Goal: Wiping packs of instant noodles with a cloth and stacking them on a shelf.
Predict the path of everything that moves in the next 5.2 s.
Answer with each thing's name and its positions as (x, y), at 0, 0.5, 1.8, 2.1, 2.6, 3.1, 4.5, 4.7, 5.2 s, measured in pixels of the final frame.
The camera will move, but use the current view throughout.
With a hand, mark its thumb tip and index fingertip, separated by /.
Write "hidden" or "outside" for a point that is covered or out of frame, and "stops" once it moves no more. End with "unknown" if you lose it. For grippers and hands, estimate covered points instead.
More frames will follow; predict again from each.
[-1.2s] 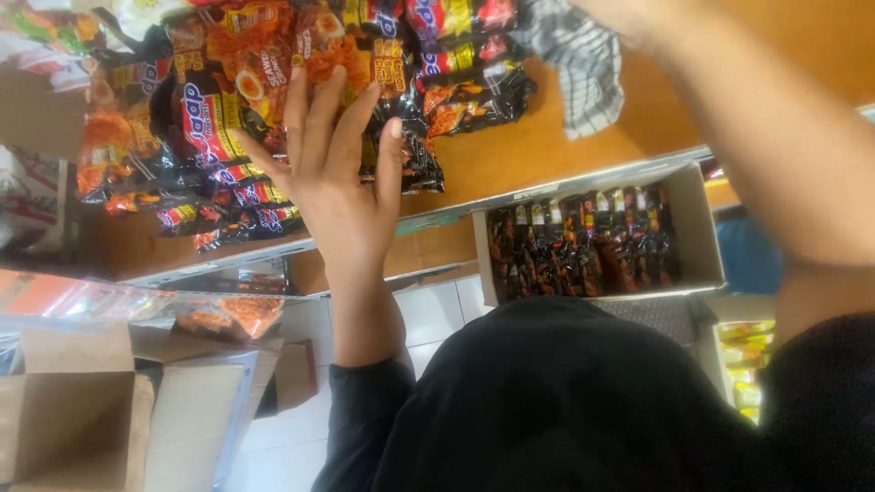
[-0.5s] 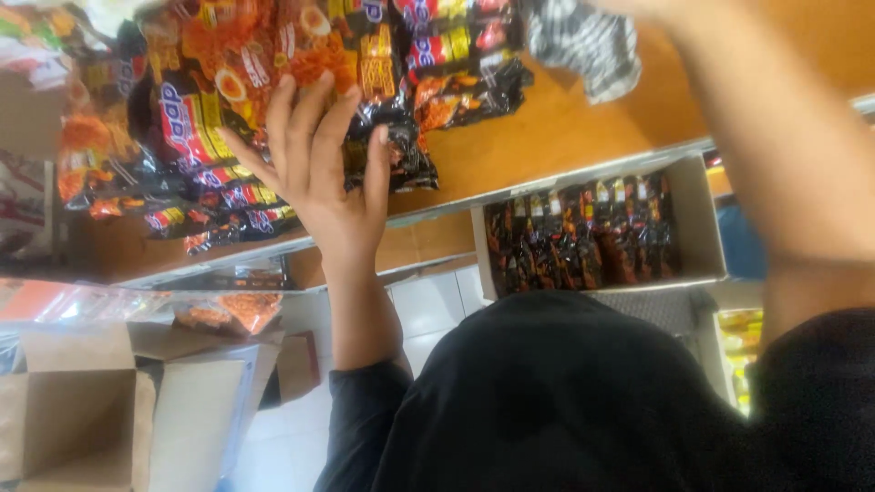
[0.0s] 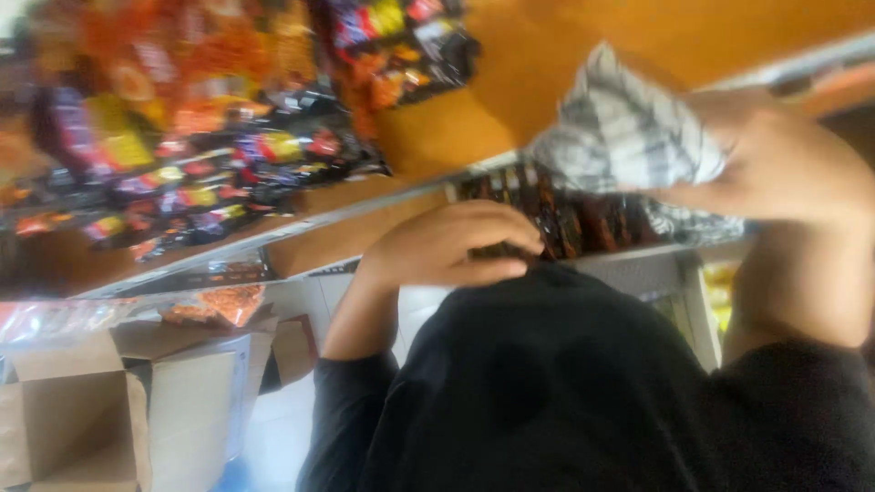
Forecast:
grey and white checked cloth: (629, 137) (756, 246) (728, 231) (735, 225) (749, 222) (751, 226) (680, 275) (721, 180) (641, 175)
black and orange instant noodle pack: hidden hidden (656, 208) (668, 197) (660, 212) (658, 217) (665, 177) (601, 217) (521, 255)
left hand: (512, 266)/(525, 244) (558, 180)/(571, 179) (635, 158)/(627, 157) (626, 177)/(636, 158) (598, 181)/(598, 178) (639, 165)/(665, 160) (646, 174)/(681, 173) (581, 178)/(620, 188) (512, 243)/(544, 201)
right hand: (658, 190)/(648, 138) (734, 257)/(745, 241) (713, 245)/(714, 189) (709, 229)/(715, 196) (711, 237)/(725, 206) (721, 236)/(748, 198) (683, 257)/(712, 228) (677, 238)/(705, 182) (632, 210)/(667, 145)

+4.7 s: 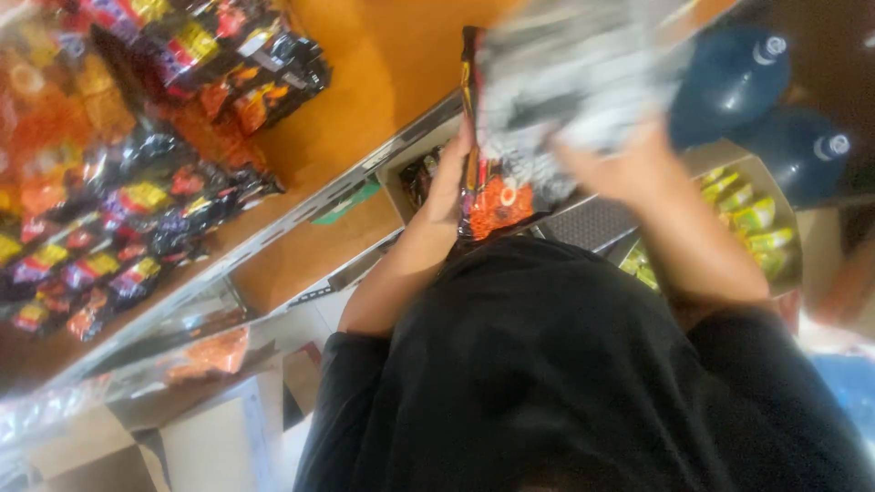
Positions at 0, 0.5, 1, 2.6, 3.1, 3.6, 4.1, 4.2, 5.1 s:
grey and white checked cloth: (574, 82) (451, 107) (390, 164) (427, 35) (446, 100) (633, 88) (669, 88) (663, 85) (567, 107)
black and orange instant noodle pack: (492, 157) (425, 220) (241, 196) hidden hidden hidden hidden hidden hidden
left hand: (458, 126)/(500, 122) (403, 212)/(433, 161) (305, 248)/(72, 236) unknown
right hand: (554, 153)/(565, 89) (466, 144)/(452, 69) (351, 182)/(314, 70) (444, 94)/(447, 33) (451, 169)/(425, 71) (592, 119)/(603, 77) (625, 120)/(643, 85) (619, 116)/(637, 73) (537, 118)/(547, 70)

